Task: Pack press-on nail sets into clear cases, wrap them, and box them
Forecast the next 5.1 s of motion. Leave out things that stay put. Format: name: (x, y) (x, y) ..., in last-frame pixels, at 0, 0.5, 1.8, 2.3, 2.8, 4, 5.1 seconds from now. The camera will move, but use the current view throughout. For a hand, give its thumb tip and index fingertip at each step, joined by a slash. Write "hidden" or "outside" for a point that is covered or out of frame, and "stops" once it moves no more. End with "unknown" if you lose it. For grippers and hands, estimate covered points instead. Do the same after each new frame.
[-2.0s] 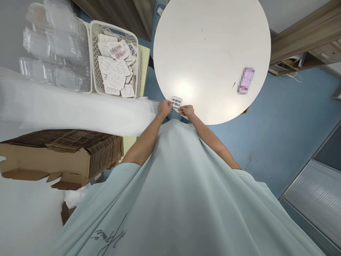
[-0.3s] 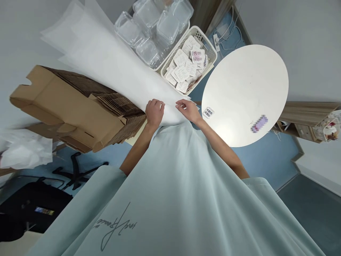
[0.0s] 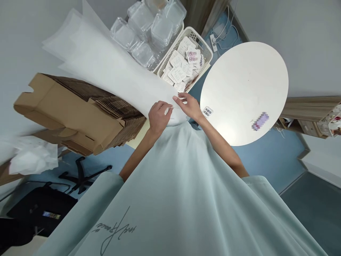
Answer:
clear case of press-on nails: (207, 111) (207, 111) (207, 111) (204, 112) (209, 114) hidden (214, 117)
white foam wrap sheet: (123, 73) (189, 91) (221, 109) (222, 110) (221, 110) (223, 98) (221, 98)
left hand: (170, 108)/(172, 107) (212, 120)/(205, 106) (211, 109)/(211, 107) (198, 115)/(205, 110) (204, 118)/(210, 108) (213, 115)/(210, 116) (209, 115)/(208, 117)
right hand: (172, 97)/(175, 97) (222, 101)/(218, 107) (231, 123)/(229, 124) (228, 125)/(227, 125) (226, 130)/(225, 130) (211, 120)/(210, 121) (216, 119)/(216, 120)

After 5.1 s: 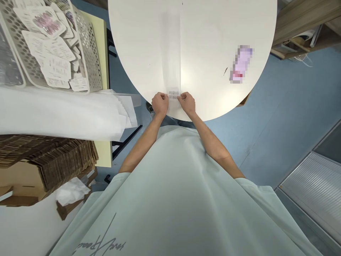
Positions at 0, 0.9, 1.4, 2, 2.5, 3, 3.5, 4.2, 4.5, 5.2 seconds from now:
white foam wrap sheet: (172, 60) (172, 61) (174, 65) (172, 67) (171, 66) (171, 64) (173, 66) (175, 82) (173, 78) (174, 75)
left hand: (165, 95)/(166, 97) (176, 104)/(176, 94) (174, 104)/(177, 94) (178, 108)/(177, 96) (178, 104)/(172, 90) (167, 87)/(166, 91) (171, 81)/(172, 79) (176, 107)/(174, 94) (170, 96)/(169, 95) (176, 83)/(177, 79)
right hand: (177, 96)/(179, 97) (177, 95)/(181, 97) (179, 96)/(182, 98) (183, 100)/(176, 94) (181, 97)/(177, 92) (178, 87)/(180, 92) (175, 82)/(172, 80) (176, 106)/(175, 98) (179, 97)/(179, 94) (180, 86)/(174, 79)

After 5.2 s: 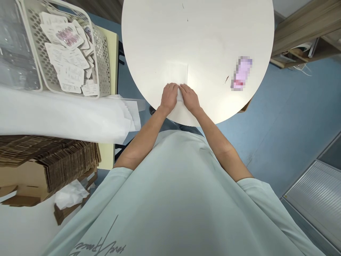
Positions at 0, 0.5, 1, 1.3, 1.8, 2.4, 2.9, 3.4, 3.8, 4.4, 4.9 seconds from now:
white foam wrap sheet: (178, 82) (177, 99) (177, 99) (177, 98) (176, 99) (170, 100) (152, 91) (149, 92) stops
left hand: (180, 90)/(181, 86) (179, 118)/(179, 105) (175, 106)/(172, 106) (177, 98)/(172, 100) (171, 104)/(168, 102) (165, 104)/(163, 102) (148, 96)/(148, 93) (134, 111)/(137, 106) (102, 147)/(105, 142) (56, 172)/(51, 170) (43, 173)/(56, 166)
right hand: (183, 92)/(178, 86) (182, 116)/(179, 105) (182, 105)/(182, 100) (182, 95)/(184, 92) (183, 98)/(181, 97) (172, 105)/(174, 105) (157, 98)/(158, 97) (161, 105)/(159, 103) (145, 114)/(144, 113) (81, 151)/(90, 144) (52, 183)/(49, 173)

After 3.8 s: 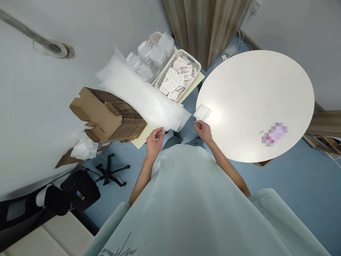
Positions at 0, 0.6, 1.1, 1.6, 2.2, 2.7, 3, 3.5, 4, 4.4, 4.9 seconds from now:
brown cardboard mailer box: (96, 115) (87, 113) (85, 115) (77, 118) (29, 113) (196, 125) (234, 123) (233, 126) (232, 125) stops
left hand: (164, 131)/(164, 129) (121, 130)/(119, 127) (116, 126)/(122, 126) (97, 131)/(105, 127) (70, 146)/(84, 133) (183, 143)/(196, 143) (214, 138)/(223, 141) (215, 139)/(221, 139) (208, 135)/(214, 128) (208, 136)/(214, 120) (210, 132)/(215, 124)
right hand: (196, 125)/(193, 124) (156, 127)/(159, 126) (120, 135)/(120, 128) (127, 136)/(131, 133) (84, 137)/(107, 132) (217, 147)/(224, 141) (239, 143)/(239, 143) (234, 144)/(234, 143) (234, 127)/(246, 123) (221, 133)/(237, 125) (215, 140)/(233, 127)

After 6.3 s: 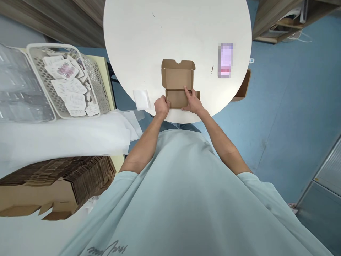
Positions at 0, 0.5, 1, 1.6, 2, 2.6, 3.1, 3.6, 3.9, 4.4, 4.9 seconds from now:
white foam wrap sheet: (142, 99) (142, 99) (142, 99) (142, 99) (142, 99) (142, 99) (152, 100) (175, 103) (179, 101) stops
right hand: (178, 110)/(184, 84) (189, 98)/(197, 85) (191, 103)/(192, 104) (192, 102)/(192, 105) (190, 101)/(192, 104) (196, 102)/(197, 107) (186, 103)/(186, 108) (176, 103)/(181, 108) (184, 101)/(185, 108) (183, 102)/(183, 106) (192, 88)/(194, 90)

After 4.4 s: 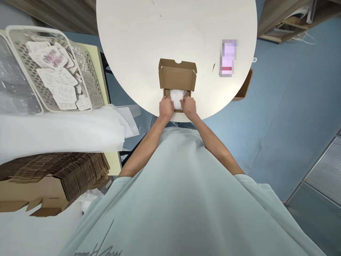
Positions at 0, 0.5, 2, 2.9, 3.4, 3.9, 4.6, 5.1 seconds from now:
brown cardboard mailer box: (177, 82) (177, 82) (180, 85) (179, 90) (179, 95) (179, 90) stops
left hand: (172, 102)/(174, 102) (165, 85)/(158, 79) (170, 97)/(171, 87) (169, 101)/(169, 92) unknown
right hand: (182, 100)/(181, 104) (192, 87)/(194, 89) (191, 98)/(191, 88) (190, 100)/(189, 93) (192, 98)/(190, 98) (193, 91)/(190, 93) (190, 92)/(189, 86) (192, 92)/(191, 85)

